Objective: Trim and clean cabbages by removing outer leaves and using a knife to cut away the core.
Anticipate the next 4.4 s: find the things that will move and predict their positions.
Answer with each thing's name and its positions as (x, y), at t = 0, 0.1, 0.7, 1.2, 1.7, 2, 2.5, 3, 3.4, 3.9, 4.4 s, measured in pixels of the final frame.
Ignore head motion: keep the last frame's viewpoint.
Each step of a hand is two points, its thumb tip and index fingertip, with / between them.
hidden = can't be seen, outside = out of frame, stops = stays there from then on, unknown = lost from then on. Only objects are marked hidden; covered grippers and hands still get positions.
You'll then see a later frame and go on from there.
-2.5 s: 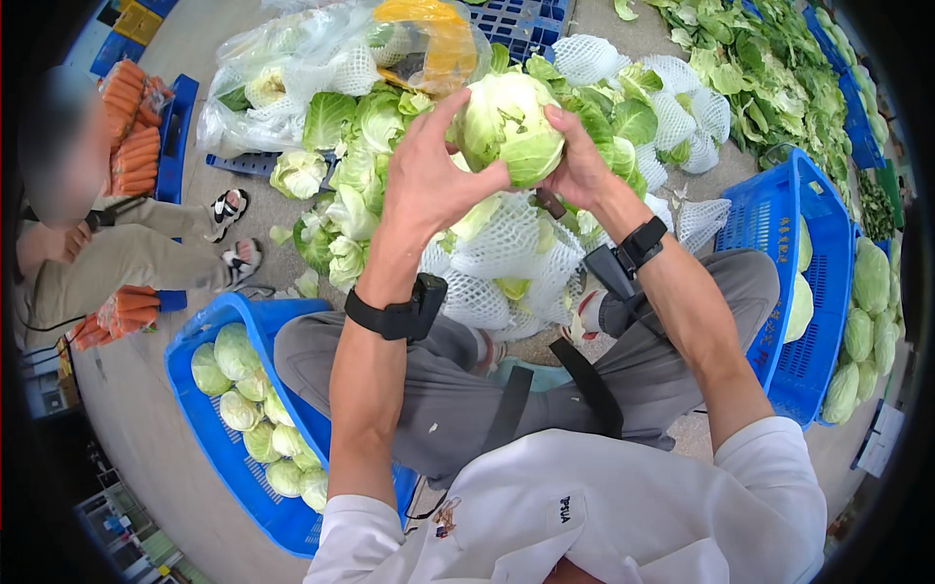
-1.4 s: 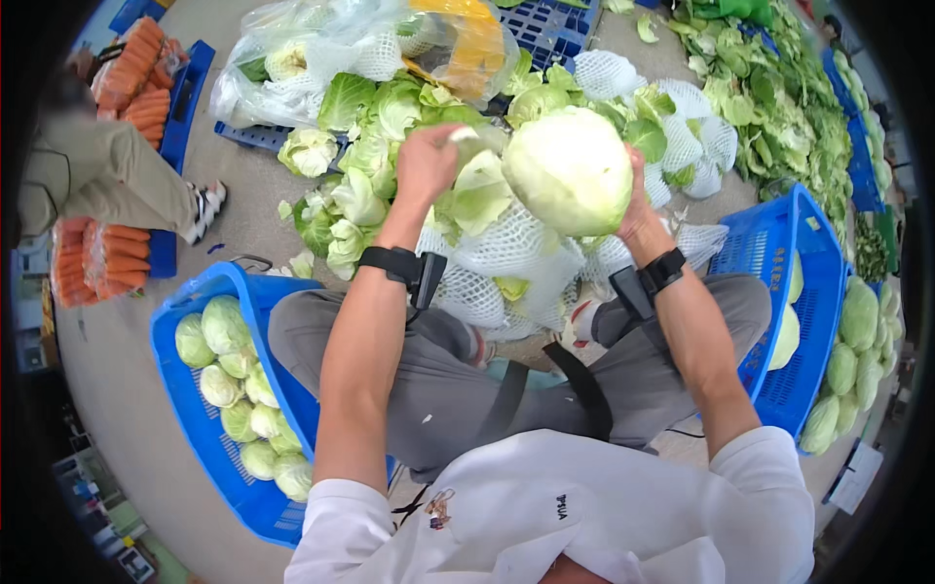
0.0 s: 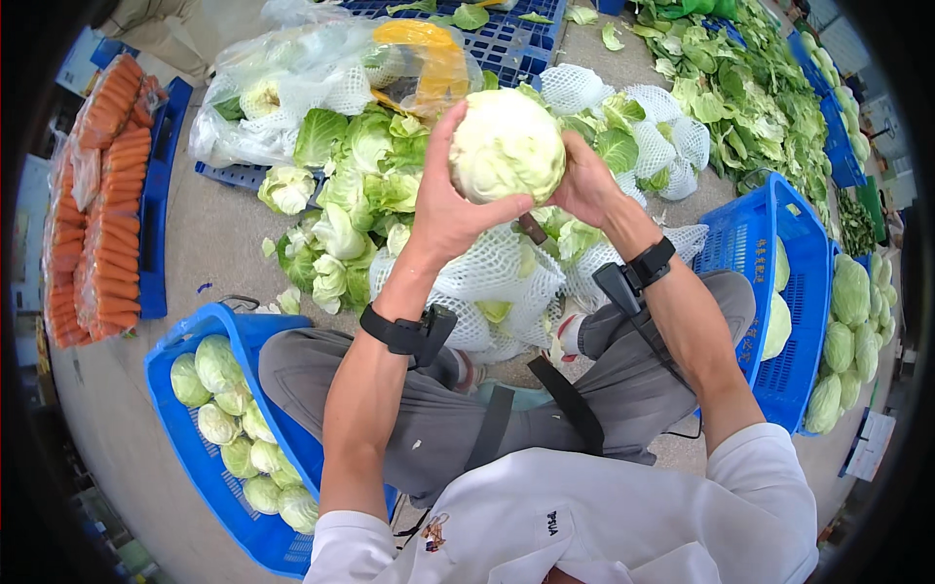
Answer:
pale green cabbage: (507, 149) (508, 154) (494, 167) (481, 163) (463, 150) (459, 150) (518, 198) (494, 195) (492, 204) (494, 193) (499, 205)
left hand: (528, 198)/(466, 109) (525, 204)/(471, 112) (504, 206)/(467, 128) (450, 142)/(474, 140) (417, 133)/(455, 128) (410, 137)/(453, 131) (475, 186)/(496, 163) (488, 193)/(469, 154) (493, 211)/(472, 160) (500, 222)/(479, 149) (501, 229)/(482, 160)
right hand: (558, 119)/(510, 130) (552, 121)/(517, 126) (515, 167)/(501, 113) (516, 200)/(491, 99) (506, 160)/(500, 140) (502, 127)/(508, 117) (521, 75)/(527, 76) (513, 210)/(478, 156) (515, 205)/(502, 165) (533, 191)/(538, 162) (540, 188)/(501, 154)

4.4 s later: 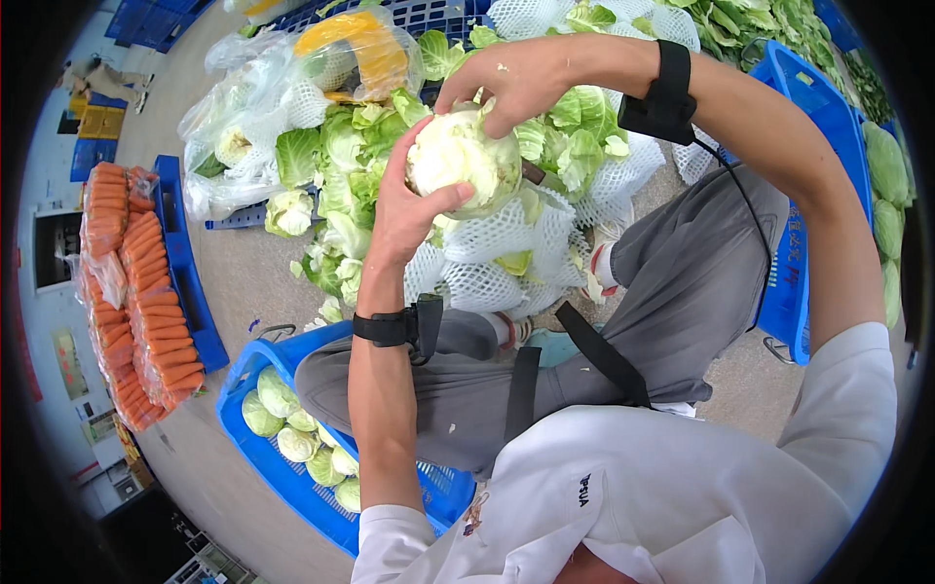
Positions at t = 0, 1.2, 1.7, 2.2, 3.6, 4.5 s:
pale green cabbage: (465, 164) (433, 148) (442, 159) (432, 156) (494, 171) (422, 134)
ragged cabbage leaf: hidden (375, 81) (413, 83) (411, 77) (437, 105) (480, 43)
left hand: (469, 189)/(434, 124) (369, 171)/(412, 125) (407, 177)/(404, 128) (419, 179)/(402, 131) (466, 179)/(462, 129) (365, 165)/(397, 121)
right hand: (501, 131)/(451, 111) (490, 136)/(422, 83) (501, 131)/(455, 100) (492, 134)/(446, 96) (457, 94)/(445, 95) (486, 36)/(481, 40)

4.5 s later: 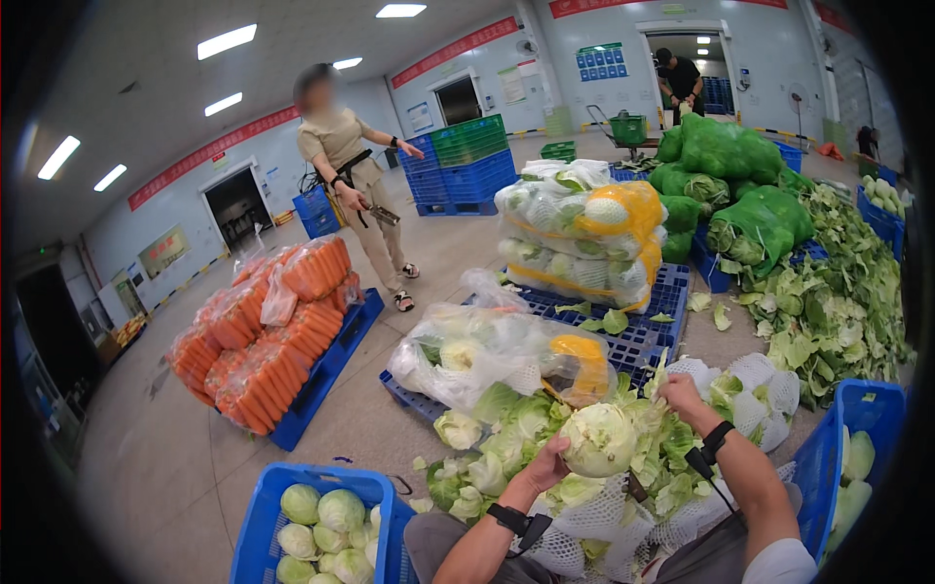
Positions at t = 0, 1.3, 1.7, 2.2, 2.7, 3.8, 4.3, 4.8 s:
pale green cabbage: (599, 439) (598, 432) (599, 433) (604, 434) (605, 431) (635, 411) (629, 438) (627, 433)
left hand: (566, 439)/(587, 425) (576, 432)/(588, 417) (580, 432)/(589, 415) (585, 432)/(591, 417) (589, 428)/(588, 416) (629, 434)/(625, 381) (607, 426)/(597, 414) (588, 434)/(582, 416)
right hand: (657, 393)/(653, 395) (613, 418)/(616, 396) (604, 435)/(607, 401) (603, 446)/(611, 400) (602, 440)/(621, 403) (652, 416)/(653, 375) (644, 414)/(627, 413) (658, 408)/(625, 416)

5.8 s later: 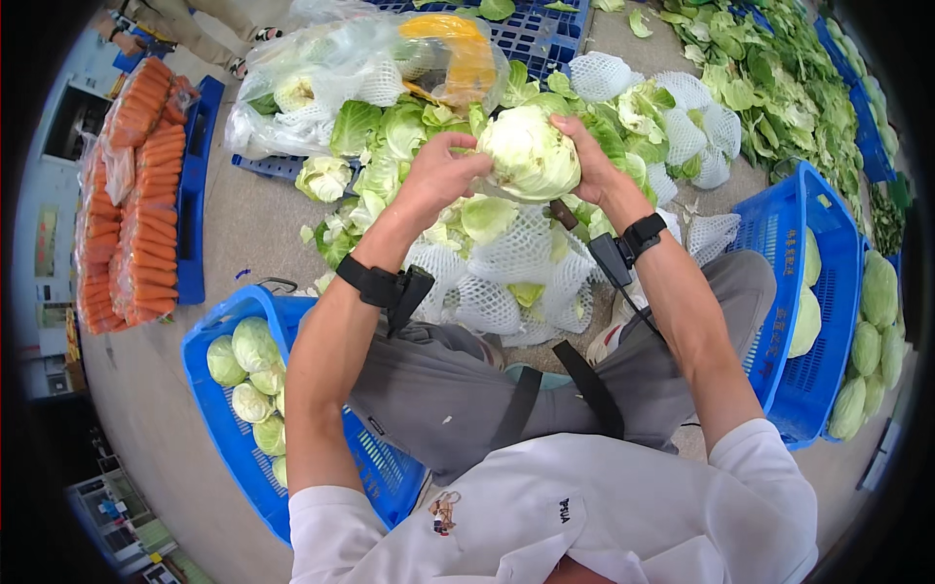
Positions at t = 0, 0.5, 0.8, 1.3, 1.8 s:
pale green cabbage: (529, 152) (519, 151) (478, 142) (448, 133) (446, 146)
left hand: (489, 159)/(480, 142) (501, 180)/(471, 135) (493, 174)/(454, 113) (463, 143)/(424, 122) (415, 176)/(372, 170)
right hand: (550, 113)/(517, 125) (538, 112)/(509, 136) (510, 104)/(486, 137) (515, 117)/(513, 132) (663, 172)/(659, 187)

